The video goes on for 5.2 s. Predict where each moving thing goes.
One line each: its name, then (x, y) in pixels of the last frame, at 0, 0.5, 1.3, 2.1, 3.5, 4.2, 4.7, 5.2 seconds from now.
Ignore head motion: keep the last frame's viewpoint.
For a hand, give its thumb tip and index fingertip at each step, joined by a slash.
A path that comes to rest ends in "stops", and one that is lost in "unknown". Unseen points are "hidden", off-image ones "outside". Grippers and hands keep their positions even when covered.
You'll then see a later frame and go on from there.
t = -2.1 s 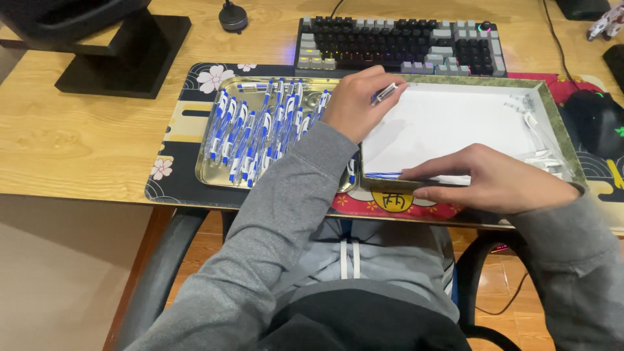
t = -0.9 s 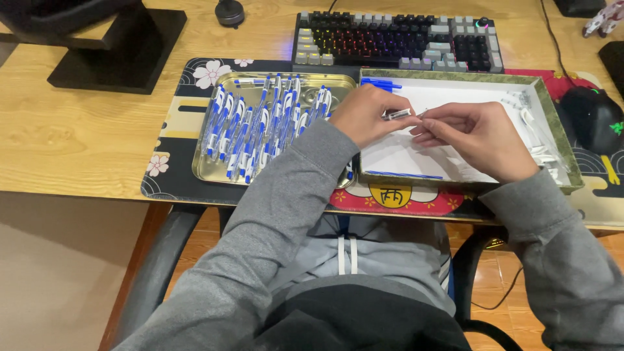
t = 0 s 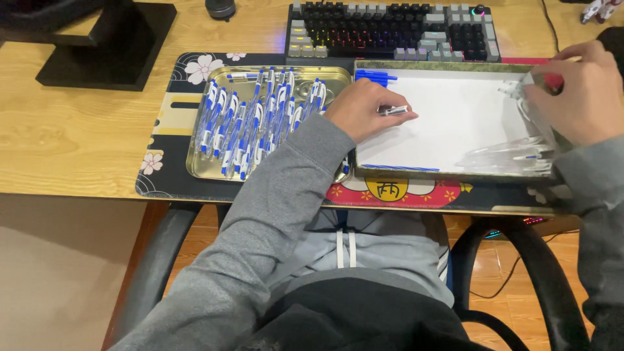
clear pen barrel with white clip: (392, 111) (391, 109) (391, 107) (391, 109) (394, 109) (437, 103) (436, 122) (513, 136)
left hand: (414, 115)/(409, 114) (413, 112)/(407, 110) (415, 110)/(409, 112) (414, 112)/(407, 112) (419, 130)/(420, 110) (418, 120)/(418, 109) (416, 124)/(423, 114) (417, 111)/(408, 123)
right hand: (532, 84)/(540, 75) (527, 117)/(546, 110) (543, 116)/(519, 121) (519, 153)/(503, 144) (435, 122)/(425, 110) (466, 108)/(461, 105) (436, 135)/(428, 118) (511, 142)/(504, 138)

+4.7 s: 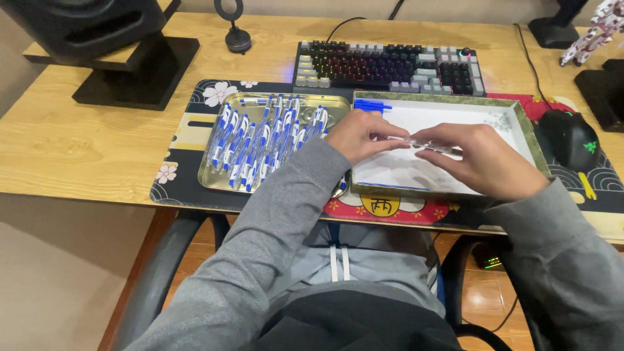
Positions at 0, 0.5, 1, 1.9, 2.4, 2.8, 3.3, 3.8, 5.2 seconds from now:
clear pen barrel with white clip: (421, 145) (493, 161) (493, 174) (490, 174) hidden hidden hidden hidden hidden
blue and white ballpoint pen: (319, 121) (319, 121) (319, 121) (319, 121) (319, 121) (319, 121) hidden hidden (372, 112)
left hand: (405, 147)/(412, 139) (404, 135)/(399, 147) (405, 136)/(392, 157) (401, 137)/(391, 156) (399, 133)/(393, 150) (386, 112)/(383, 131) (343, 105)/(345, 107) (329, 115)/(326, 108) (375, 112)/(389, 96)
right hand: (421, 155)/(414, 141) (491, 166)/(486, 163) (498, 193)/(490, 181) (494, 192)/(480, 173) (471, 172)/(474, 170) (450, 154)/(458, 162) (436, 149)/(441, 153) (375, 139)/(389, 150) (383, 122)/(381, 114)

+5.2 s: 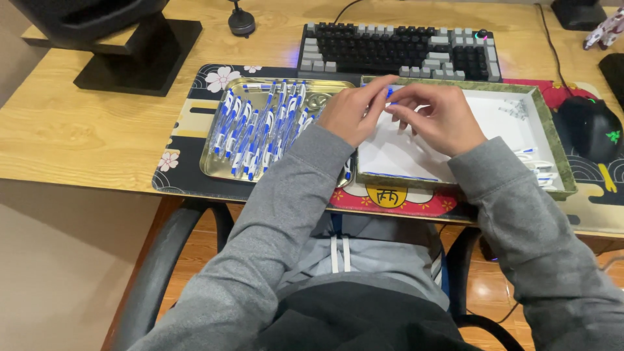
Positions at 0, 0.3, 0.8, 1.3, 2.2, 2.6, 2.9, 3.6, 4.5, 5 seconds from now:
blue and white ballpoint pen: (380, 97) (389, 93) (388, 91) (390, 89) (393, 86) (395, 84) (398, 84) (398, 106) (381, 89) (379, 92)
blue pen cap: (390, 93) (396, 90) (405, 85) (407, 81) (406, 78) (408, 77) (415, 74) hidden (413, 96) (371, 132)
left hand: (383, 96)/(398, 79) (394, 97)/(400, 87) (388, 96)/(392, 85) (384, 97)/(394, 87) (382, 98)/(393, 83) (379, 105)/(395, 83) (381, 98)/(399, 83) (380, 104)/(385, 107) (367, 86)/(375, 87) (385, 92)/(380, 95)
right hand: (391, 108)/(390, 99) (411, 85)/(409, 90) (404, 93)/(394, 119) (402, 104)/(397, 136) (385, 115)/(392, 140) (376, 124)/(389, 142) (406, 89)/(405, 130) (421, 86)/(426, 127) (427, 77)/(422, 88) (381, 135)/(376, 125)

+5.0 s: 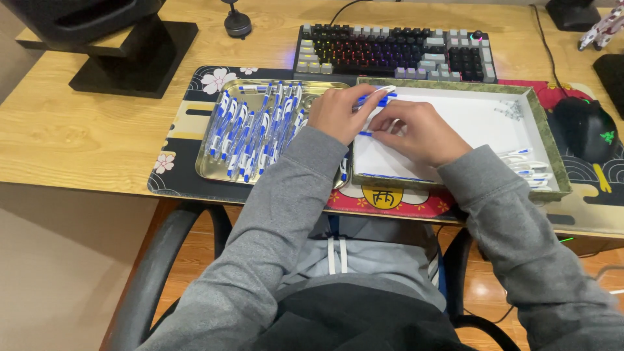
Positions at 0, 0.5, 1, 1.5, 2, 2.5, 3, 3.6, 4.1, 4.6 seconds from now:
blue and white ballpoint pen: (374, 95) (373, 93) (365, 88) (363, 88) (366, 90) (377, 94) (376, 104) (378, 98) (388, 90) (381, 87)
blue pen cap: (367, 134) (363, 130) (372, 118) (380, 105) stops
left hand: (381, 94)/(376, 96) (379, 94)/(375, 94) (374, 89)/(371, 87) (373, 86)/(370, 87) (374, 89)/(370, 90) (363, 95)/(377, 91) (366, 100)/(380, 97) (359, 99)/(378, 93) (367, 106)/(404, 80) (372, 99)/(395, 79)
right hand: (377, 136)/(372, 127) (367, 131)/(368, 127) (367, 117)/(376, 111) (370, 106)/(379, 113) (367, 115)/(372, 111) (394, 111)/(390, 91) (388, 118)/(387, 110) (398, 103)/(393, 106) (419, 79)/(414, 86) (446, 67)/(438, 75)

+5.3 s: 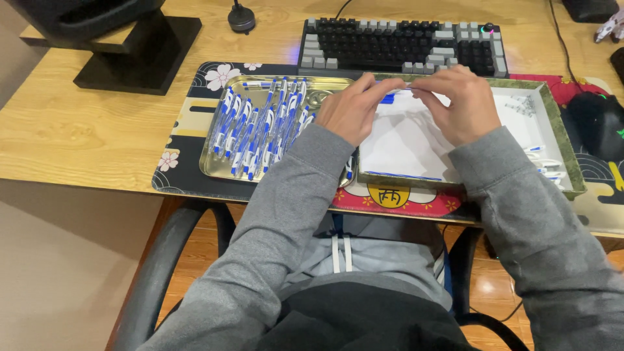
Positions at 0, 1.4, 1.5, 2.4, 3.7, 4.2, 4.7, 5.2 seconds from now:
blue and white ballpoint pen: (392, 92) (384, 88) (384, 88) (384, 90) (392, 112) (391, 108) (392, 106) (405, 119)
thin blue ink refill: (409, 89) (388, 152) (388, 155) hidden (417, 176) stops
left hand: (370, 96)/(400, 82) (379, 92)/(394, 81) (380, 92)/(395, 81) (382, 97)/(395, 80) (384, 111)/(397, 106) (380, 108)/(397, 100) (382, 110)/(396, 101) (401, 123)/(411, 116)
right hand: (417, 89)/(411, 84) (393, 155)/(367, 150) (392, 157)/(365, 152) (378, 157)/(371, 154) (404, 119)/(404, 119) (531, 85)/(540, 91) (532, 89)/(542, 97) (414, 125)/(410, 111)

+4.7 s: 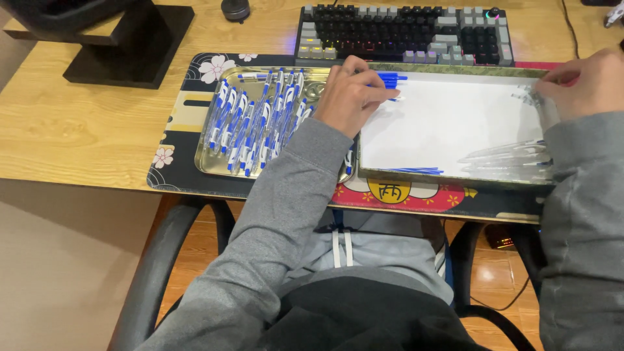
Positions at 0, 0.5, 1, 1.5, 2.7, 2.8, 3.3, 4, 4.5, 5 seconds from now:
blue and white ballpoint pen: (393, 98) (407, 112) (415, 111) (523, 144) (524, 147) (524, 147) hidden hidden hidden hidden
left hand: (382, 102)/(397, 92) (402, 116)/(412, 108) (405, 116)/(403, 108) (401, 107)/(400, 109) (400, 105)/(400, 111) (400, 105)/(400, 112) (386, 85)/(392, 82) (336, 94)/(338, 82) (356, 65)/(364, 55) (368, 70)/(371, 56)
right hand: (539, 77)/(548, 86) (416, 118)/(411, 103) (449, 121)/(440, 112) (565, 148)/(553, 139) (514, 159)/(506, 146) (506, 159)/(495, 146) (479, 148)/(470, 137) (463, 78)/(459, 79) (459, 90)/(455, 76) (452, 100)/(453, 90)

